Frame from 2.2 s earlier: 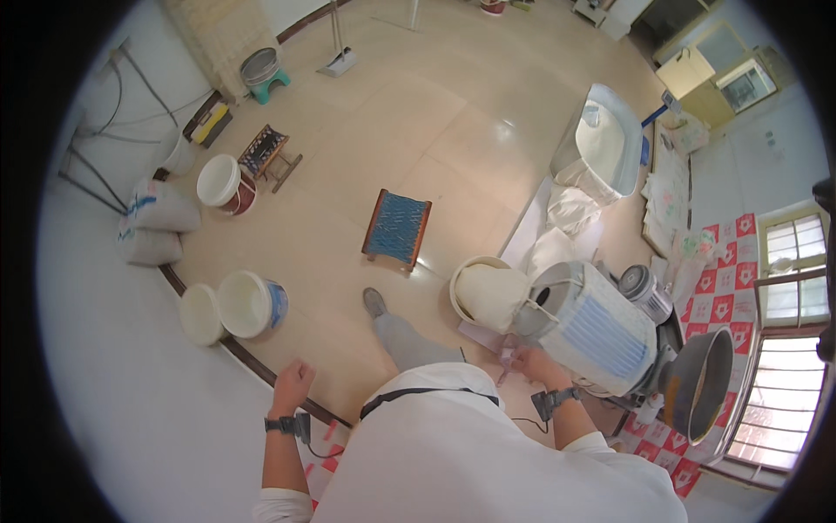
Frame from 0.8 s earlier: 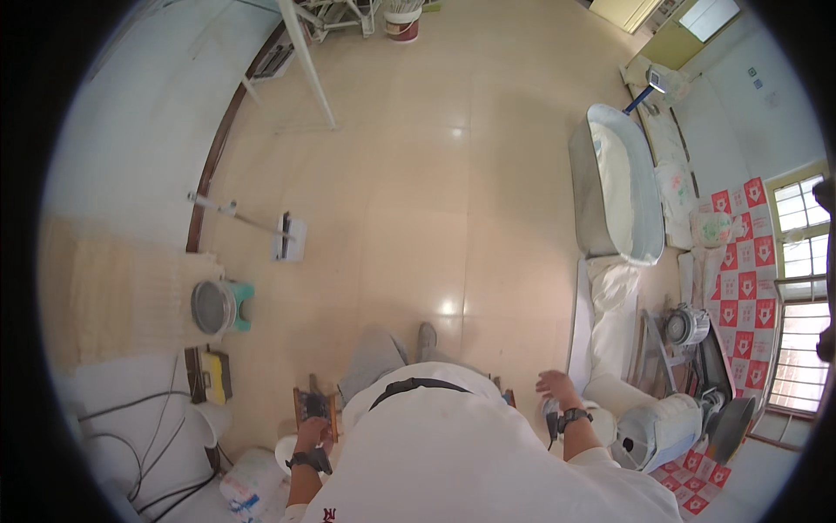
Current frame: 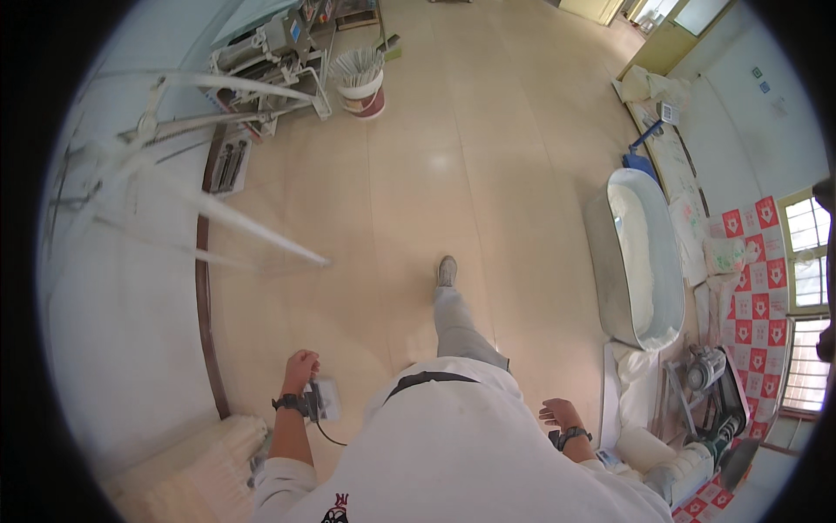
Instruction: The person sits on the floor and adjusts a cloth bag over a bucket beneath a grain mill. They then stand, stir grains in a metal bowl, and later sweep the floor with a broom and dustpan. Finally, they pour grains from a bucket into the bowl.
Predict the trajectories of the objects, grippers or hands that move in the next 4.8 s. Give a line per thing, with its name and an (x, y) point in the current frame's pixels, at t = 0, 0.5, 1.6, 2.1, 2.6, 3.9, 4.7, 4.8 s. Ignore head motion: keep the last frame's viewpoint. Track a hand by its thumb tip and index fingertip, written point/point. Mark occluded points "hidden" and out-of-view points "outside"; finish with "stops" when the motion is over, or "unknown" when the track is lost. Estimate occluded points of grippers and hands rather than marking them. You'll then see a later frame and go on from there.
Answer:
green broom: (388, 43) (388, 43) (388, 43) (387, 42) (392, 39) (558, 216) (572, 423) (579, 447)
green long-handled dustpan: (393, 54) (393, 54) (393, 54) (390, 55) (394, 51) (553, 245) (538, 375) (544, 370)
left hand: (314, 357)/(317, 363) (338, 304)/(334, 311) (370, 18)/(366, 19) (371, 4)/(366, 7) (417, 5)/(412, 6) (555, 161)/(565, 169) (612, 327)/(612, 336) (613, 328)/(613, 334)
right hand: (547, 401)/(543, 403) (563, 182)/(561, 189) (542, 55)/(541, 60) (485, 51)/(481, 58) (449, 43)/(445, 51) (583, 143)/(564, 137) (591, 434)/(587, 429) (595, 452)/(592, 448)

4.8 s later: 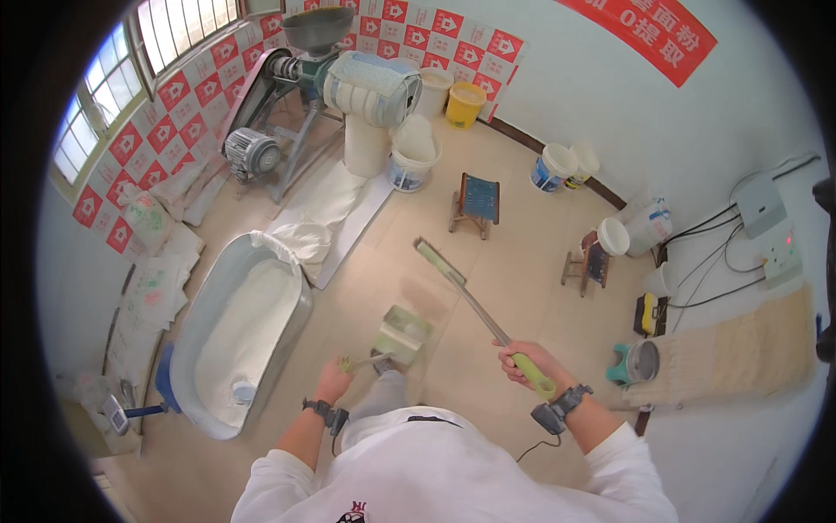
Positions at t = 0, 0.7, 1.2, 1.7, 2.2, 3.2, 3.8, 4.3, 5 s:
green broom: (457, 282) (426, 177) (379, 220) (345, 250) (405, 229) (389, 244) (392, 247) (512, 224) (581, 187)
green long-handled dustpan: (402, 335) (347, 286) (352, 291) (353, 313) (359, 294) (367, 265) (368, 267) (372, 277) (489, 142)
left hand: (348, 375)/(347, 362) (335, 354)/(329, 345) (341, 354)/(333, 348) (352, 394)/(344, 389) (348, 362)/(340, 353) (354, 285)/(353, 278) (354, 282)/(352, 276) (325, 329)/(322, 325) (454, 133)/(452, 128)
right hand: (505, 351)/(500, 350) (438, 226)/(439, 223) (434, 279)/(431, 268) (430, 260)/(417, 257) (491, 229)/(481, 228) (463, 263)/(460, 269) (465, 283)/(453, 277) (566, 293)/(559, 285) (603, 224)/(602, 224)

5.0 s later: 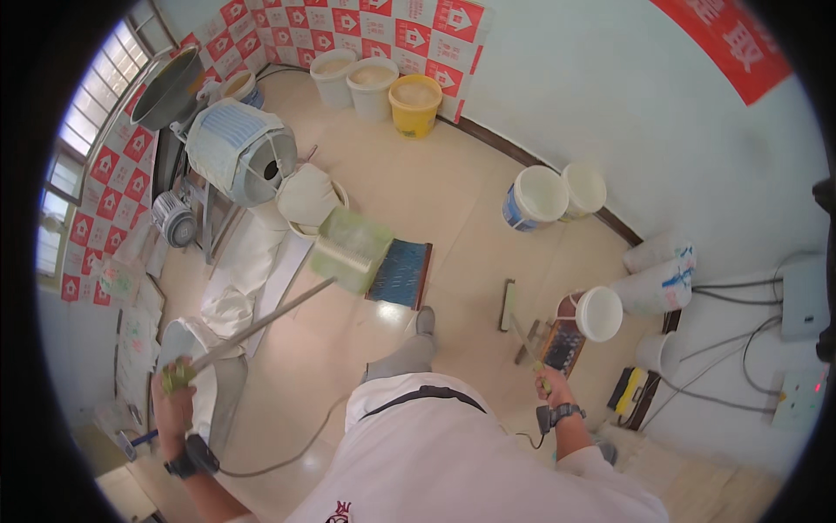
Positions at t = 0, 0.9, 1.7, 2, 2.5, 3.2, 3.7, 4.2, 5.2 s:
green broom: (512, 316) (486, 141) (330, 76) (267, 80) (256, 108) (283, 88) (286, 98) (304, 109) (323, 115)
green long-handled dustpan: (349, 251) (416, 135) (358, 129) (340, 121) (329, 107) (332, 110) (330, 110) (344, 120) (352, 131)
left hand: (188, 395)/(188, 382) (390, 194)/(382, 190) (391, 155)/(379, 159) (389, 129)/(380, 137) (380, 86)/(369, 94) (384, 99)/(375, 111) (384, 95)/(374, 107) (402, 114)/(394, 125) (418, 142)/(403, 148)
right hand: (536, 376)/(537, 372) (520, 165)/(524, 167) (379, 72)/(374, 74) (315, 66)/(307, 70) (301, 75)/(295, 82) (339, 46)/(331, 52) (341, 67)/(335, 74) (361, 54)/(353, 61) (377, 92)/(374, 98)

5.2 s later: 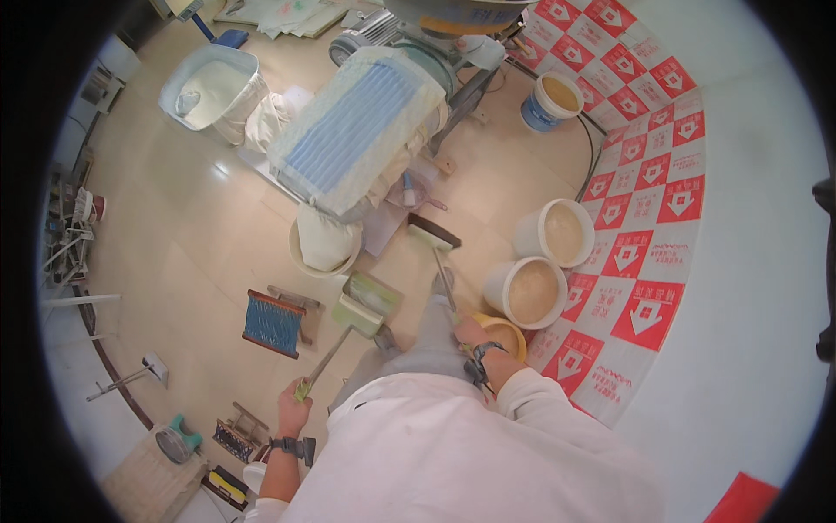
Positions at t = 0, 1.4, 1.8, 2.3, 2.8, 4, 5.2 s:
green broom: (435, 245) (403, 261) (387, 282) (411, 294) (423, 294) (330, 361) (360, 354)
green long-handled dustpan: (364, 305) (346, 334) (346, 335) (353, 339) (342, 337) (307, 373) (309, 383)
left hand: (307, 400)/(307, 380) (308, 421)/(302, 404) (311, 425)/(305, 409) (317, 409)/(314, 392) (325, 386)/(324, 370) (304, 408)/(303, 393) (304, 420)/(306, 420)
right hand: (457, 326)/(456, 317) (452, 338)/(451, 320) (470, 357)/(460, 338) (508, 350)/(501, 336) (447, 368)/(446, 362) (421, 410)/(414, 394) (408, 416)/(411, 409)

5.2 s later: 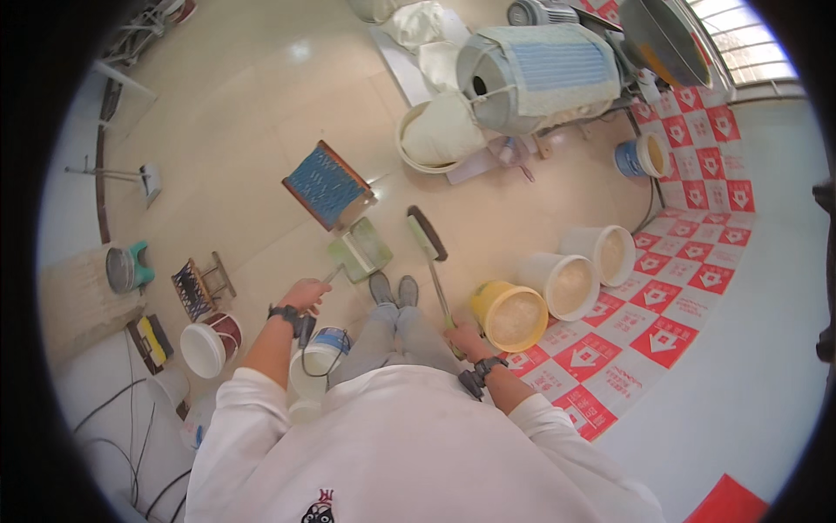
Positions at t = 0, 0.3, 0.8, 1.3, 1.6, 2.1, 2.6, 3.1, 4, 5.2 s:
green broom: (428, 248) (383, 253) (426, 255) (303, 258) (224, 238) (144, 220) (175, 209) (160, 219) (160, 213) hidden
green long-handled dustpan: (358, 250) (354, 257) (303, 283) (247, 265) (226, 258) (195, 224) (174, 207) (171, 213) (169, 214) hidden
left hand: (328, 287)/(324, 291) (324, 300)/(324, 305) (244, 395)/(252, 401) (209, 341)/(218, 347) (176, 312)/(187, 318) (127, 244)/(138, 241) (127, 230)/(132, 227) (117, 235)/(117, 234) (121, 233)/(122, 234) (307, 178)/(306, 174)
right hand: (445, 332)/(446, 328) (474, 336)/(469, 325) (487, 319)/(481, 312) (326, 277)/(331, 282) (165, 256)/(177, 269) (87, 274)/(95, 276) (82, 165)/(85, 177) (202, 116)/(213, 135) (218, 265)/(231, 275) (428, 374)/(418, 369)

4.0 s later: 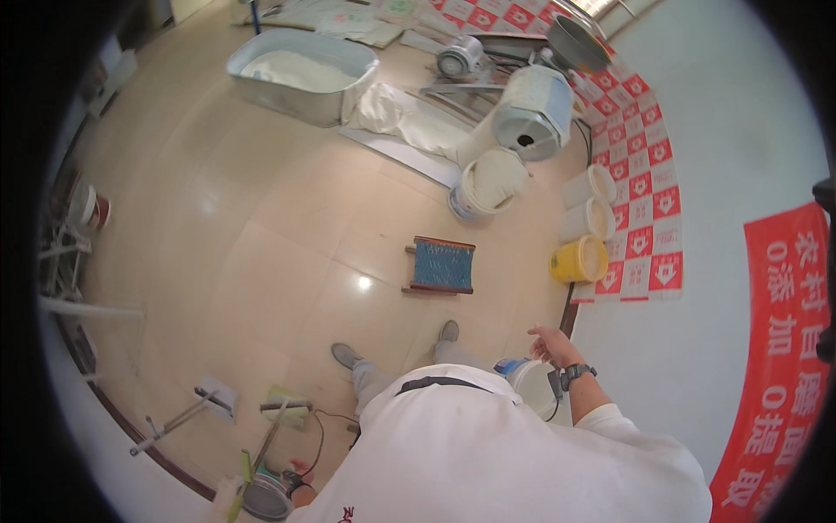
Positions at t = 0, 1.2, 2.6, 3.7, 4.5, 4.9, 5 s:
left hand: (278, 457)/(282, 456) (469, 259)/(462, 258) (495, 181)/(493, 179) (490, 202)/(484, 199) (494, 210)/(483, 205) (487, 270)/(481, 271) (488, 268)/(481, 271)
right hand: (537, 325)/(528, 333) (618, 295)/(609, 300) (514, 177)/(509, 175) (513, 197)/(510, 190) (521, 197)/(518, 195) (575, 223)/(571, 226) (586, 224)/(582, 228)

